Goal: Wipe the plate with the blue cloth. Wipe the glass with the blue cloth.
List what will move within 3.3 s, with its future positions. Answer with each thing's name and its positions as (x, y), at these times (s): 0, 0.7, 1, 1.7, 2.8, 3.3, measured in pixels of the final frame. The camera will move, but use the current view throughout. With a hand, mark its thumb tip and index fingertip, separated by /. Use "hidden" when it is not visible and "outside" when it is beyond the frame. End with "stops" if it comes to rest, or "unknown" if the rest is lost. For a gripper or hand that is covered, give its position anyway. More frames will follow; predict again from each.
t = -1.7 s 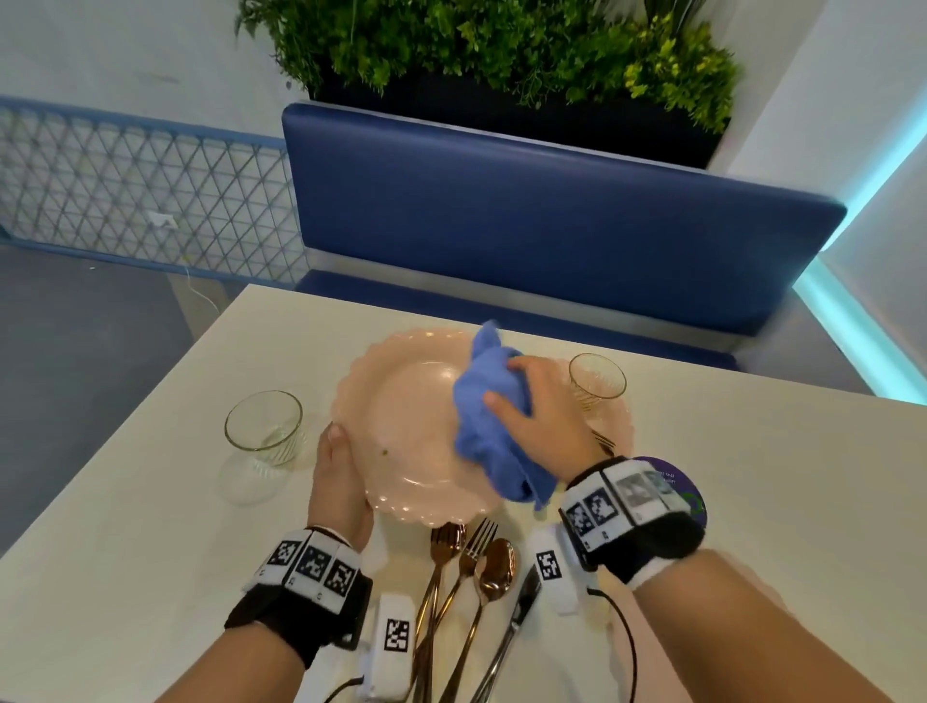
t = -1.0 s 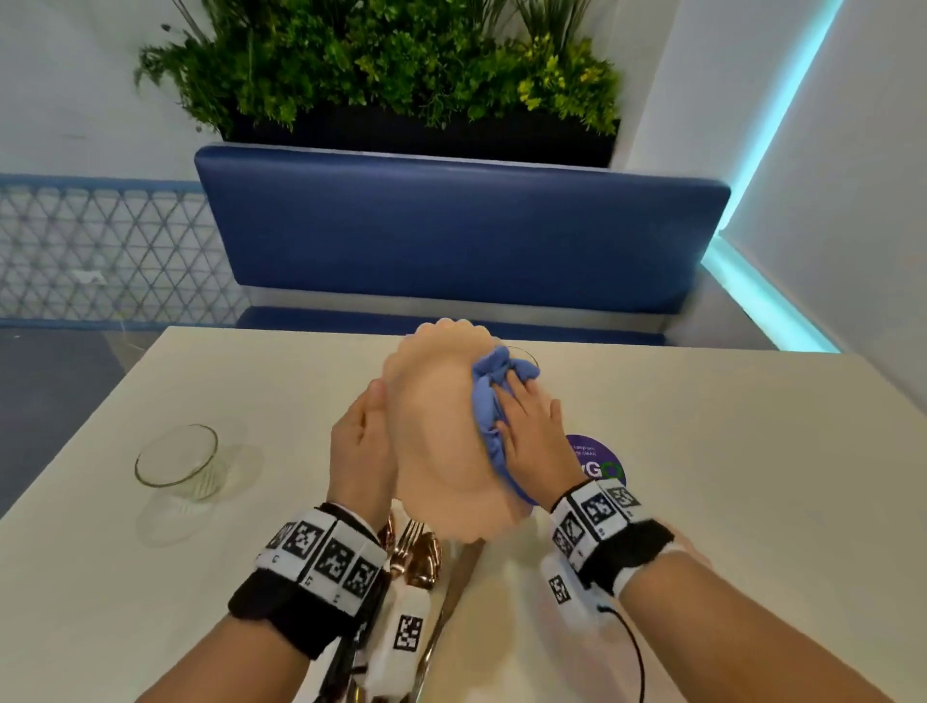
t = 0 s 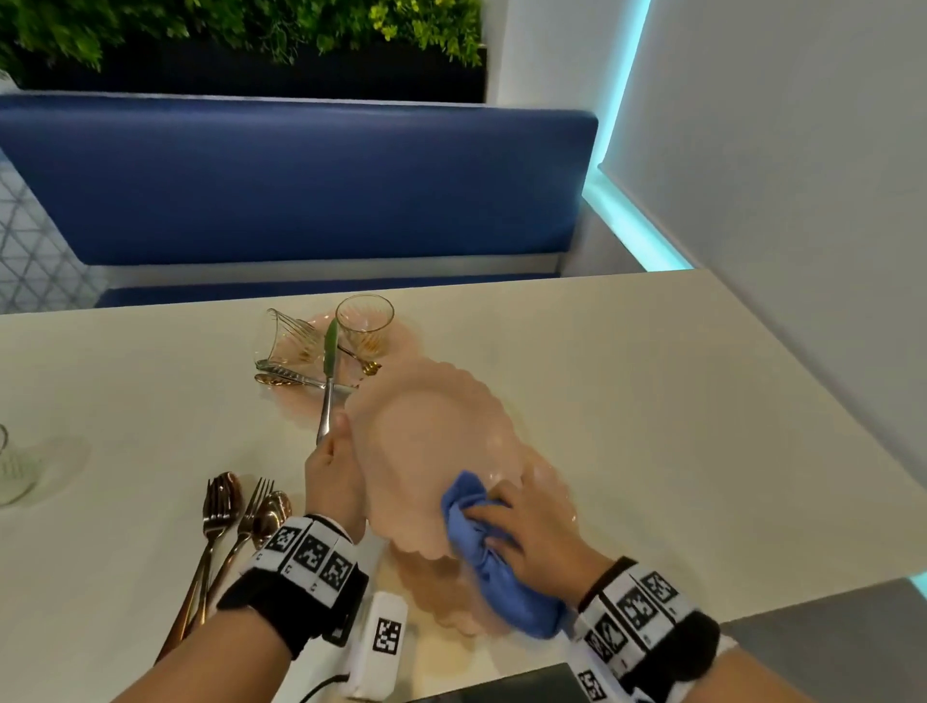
blue cloth: (490, 558) hidden hidden (411, 380) (153, 448) (28, 464)
large pink scalloped plate: (435, 457) (449, 499) stops
clear ribbed glass: (291, 342) (291, 342) (282, 331) (268, 309) (162, 417) (4, 390)
left hand: (338, 408)/(360, 405) (351, 405)/(323, 413) (305, 335)/(239, 352) (298, 331)/(237, 266) (146, 398)/(159, 411) outside/(12, 344)

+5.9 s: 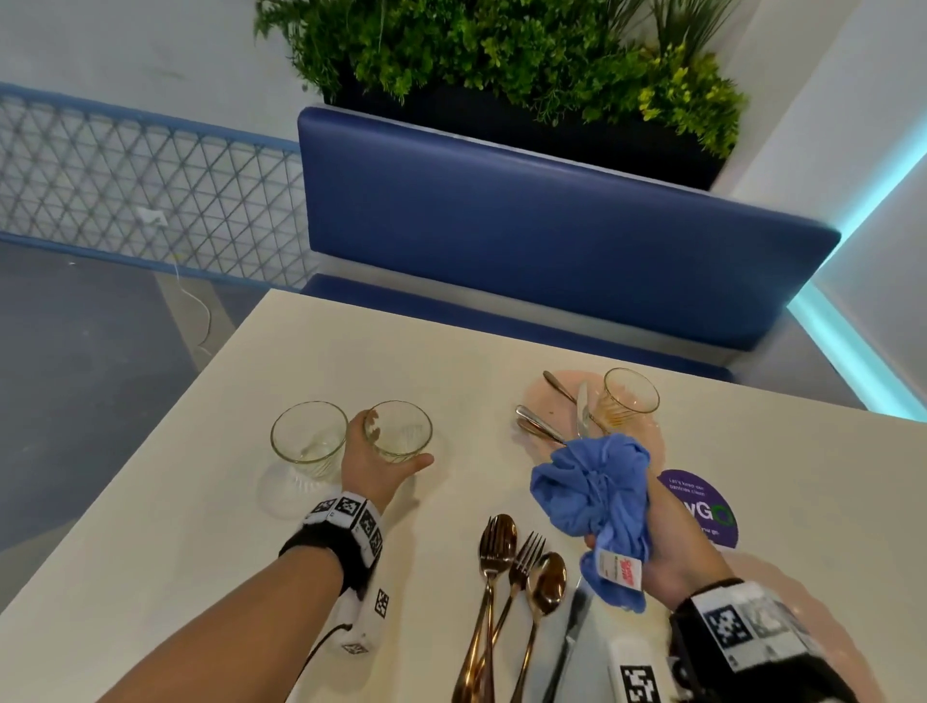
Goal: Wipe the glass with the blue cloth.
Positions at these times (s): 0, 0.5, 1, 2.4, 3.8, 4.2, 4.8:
blue cloth: hidden hidden (780, 510) (603, 451) (605, 441) (573, 473) (534, 511)
clear ribbed glass: (627, 400) (627, 400) (637, 393) (553, 451) (556, 467) (504, 407) (453, 440)
left hand: (431, 456)/(376, 415) (467, 484)/(436, 460) (657, 423)/(617, 357) (561, 415)/(579, 436) (599, 394)/(630, 421) (539, 373)/(513, 376) (499, 472)/(430, 400)

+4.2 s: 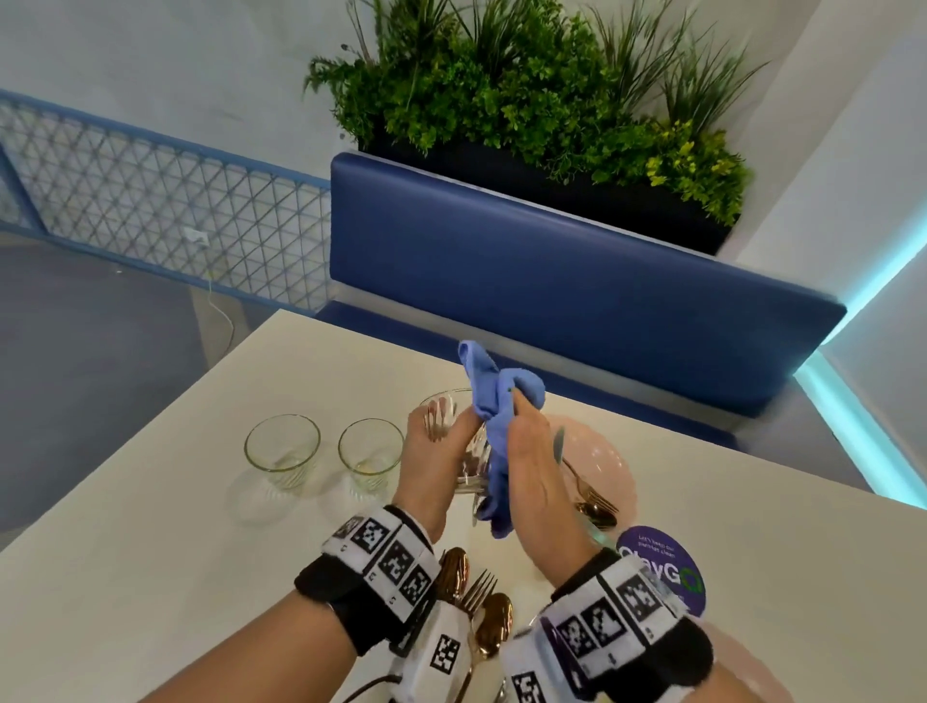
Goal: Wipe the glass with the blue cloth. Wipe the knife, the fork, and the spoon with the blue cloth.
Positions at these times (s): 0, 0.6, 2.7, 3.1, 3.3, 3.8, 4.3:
blue cloth: (509, 505) (475, 542) hidden (591, 477) (622, 467) (553, 498) (498, 545)
clear ribbed glass: (455, 435) (402, 462) (326, 500) stops
silver table knife: (558, 446) (558, 446) (610, 487) (578, 502) (567, 499) (565, 491) (496, 457)
left hand: (486, 405)/(468, 407) (441, 497)/(386, 421) (585, 536)/(598, 547) (568, 529)/(580, 544) (543, 525)/(555, 544) (520, 548)/(534, 568) (474, 497)/(474, 493)

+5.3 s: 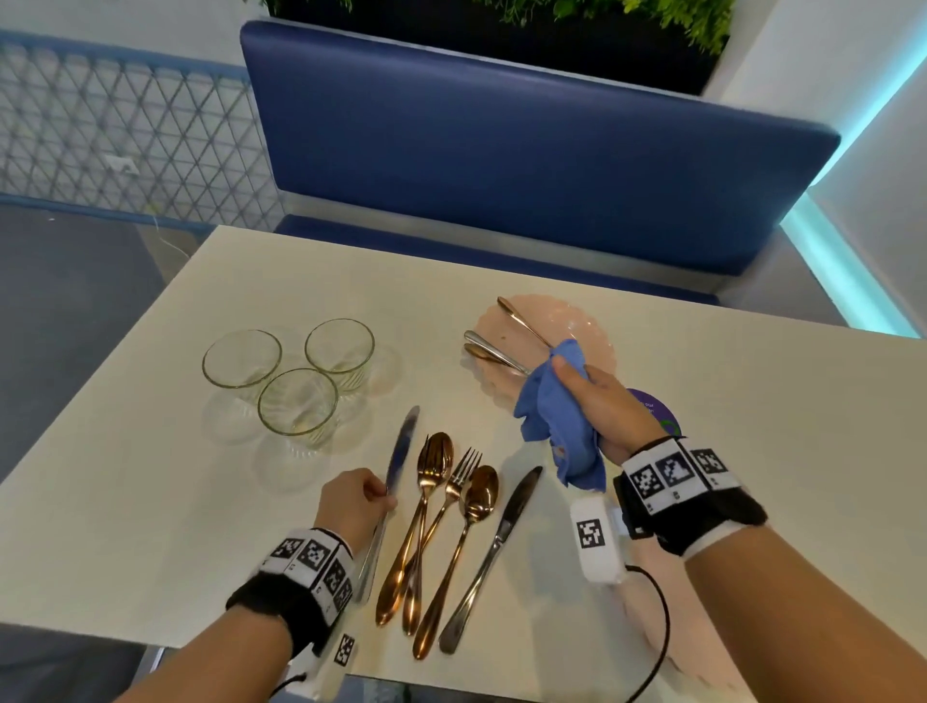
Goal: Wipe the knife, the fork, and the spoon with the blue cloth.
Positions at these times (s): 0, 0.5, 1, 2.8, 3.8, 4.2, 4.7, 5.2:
blue cloth: (558, 417) (616, 419) (672, 421) (508, 365) (529, 431) (561, 410) (655, 386) (673, 437)
silver table knife: (388, 493) (377, 547) stops
silver table knife: (498, 354) (498, 354) (578, 361) (550, 286) (412, 406) (440, 488) (435, 506) (435, 506)
copper spoon: (485, 355) (485, 355) (485, 355) (485, 355) (485, 355) (485, 355) (485, 355) (548, 382)
left hand: (395, 495)/(386, 493) (470, 378)/(469, 375) (503, 356)/(505, 363) (485, 385)/(503, 393) (417, 408)/(427, 421) (434, 496)/(431, 491) (487, 393)/(482, 389) (512, 381)/(498, 366)

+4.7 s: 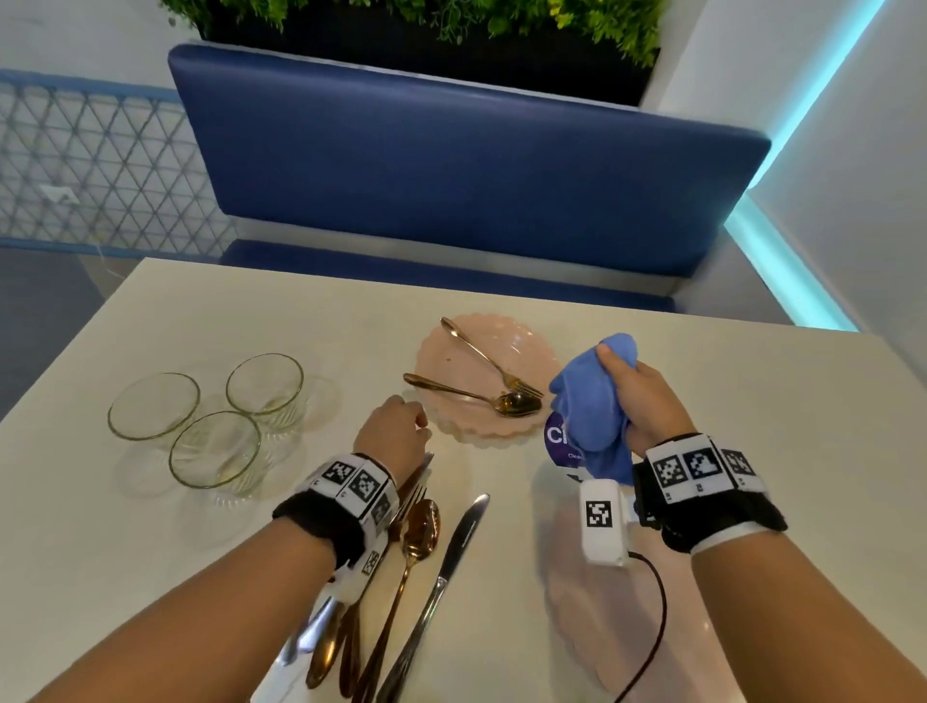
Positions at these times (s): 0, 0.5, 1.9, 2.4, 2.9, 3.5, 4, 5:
blue cloth: (591, 406) (615, 455) (483, 366) (455, 382) (424, 399) (395, 450) (449, 486) (575, 428)
copper spoon: (475, 394) (489, 405) (452, 402) (448, 427) (437, 356) (363, 383) (343, 442) (352, 531)
left hand: (424, 423)/(421, 419) (457, 405)/(445, 389) (439, 414)/(457, 422) (424, 440)/(439, 458) (421, 420)/(422, 432) (373, 370)/(392, 363) (343, 435)/(357, 428) (398, 402)/(381, 393)
right hand: (592, 346)/(585, 361) (609, 393)/(597, 412) (467, 340)/(478, 337) unknown

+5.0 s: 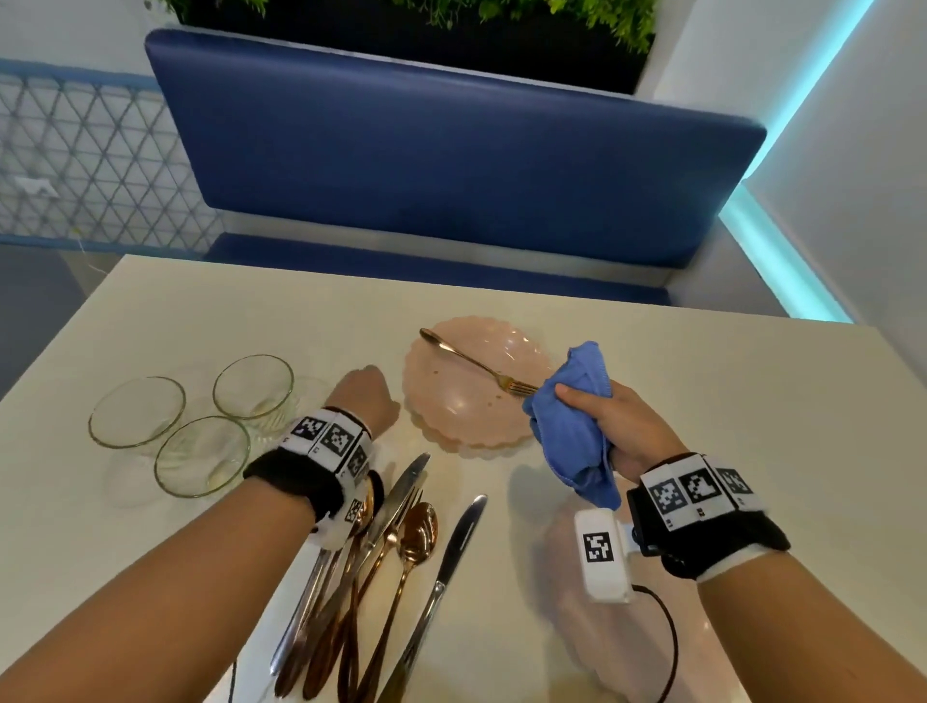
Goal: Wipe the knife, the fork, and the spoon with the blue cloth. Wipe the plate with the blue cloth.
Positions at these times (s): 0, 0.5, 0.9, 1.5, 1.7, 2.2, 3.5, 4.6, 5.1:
blue cloth: (574, 428) (581, 447) (531, 423) (511, 351) (510, 368) (465, 390) (482, 456) (616, 411) (556, 353)
small pink scalloped plate: (478, 381) (478, 381) (478, 381) (478, 381) (478, 381) (478, 381) (478, 381) (479, 366) (518, 352)
copper fork: (478, 364) (485, 374) (486, 362) (444, 411) (413, 383) (447, 406) (291, 530) hidden (338, 515)
left hand: (392, 403)/(375, 394) (463, 371)/(459, 363) (466, 383)/(468, 390) (433, 414)/(435, 428) (408, 403)/(415, 417) (409, 447)/(418, 480) (315, 508)/(319, 523) (419, 368)/(407, 377) (428, 333)/(449, 336)
right hand: (557, 387)/(549, 388) (572, 408)/(565, 415) (544, 384)/(523, 391) (509, 321)/(519, 330) (523, 331)/(499, 343) (475, 347)/(467, 364) (458, 420)/(455, 425) (621, 391)/(603, 376) (547, 369)/(537, 337)

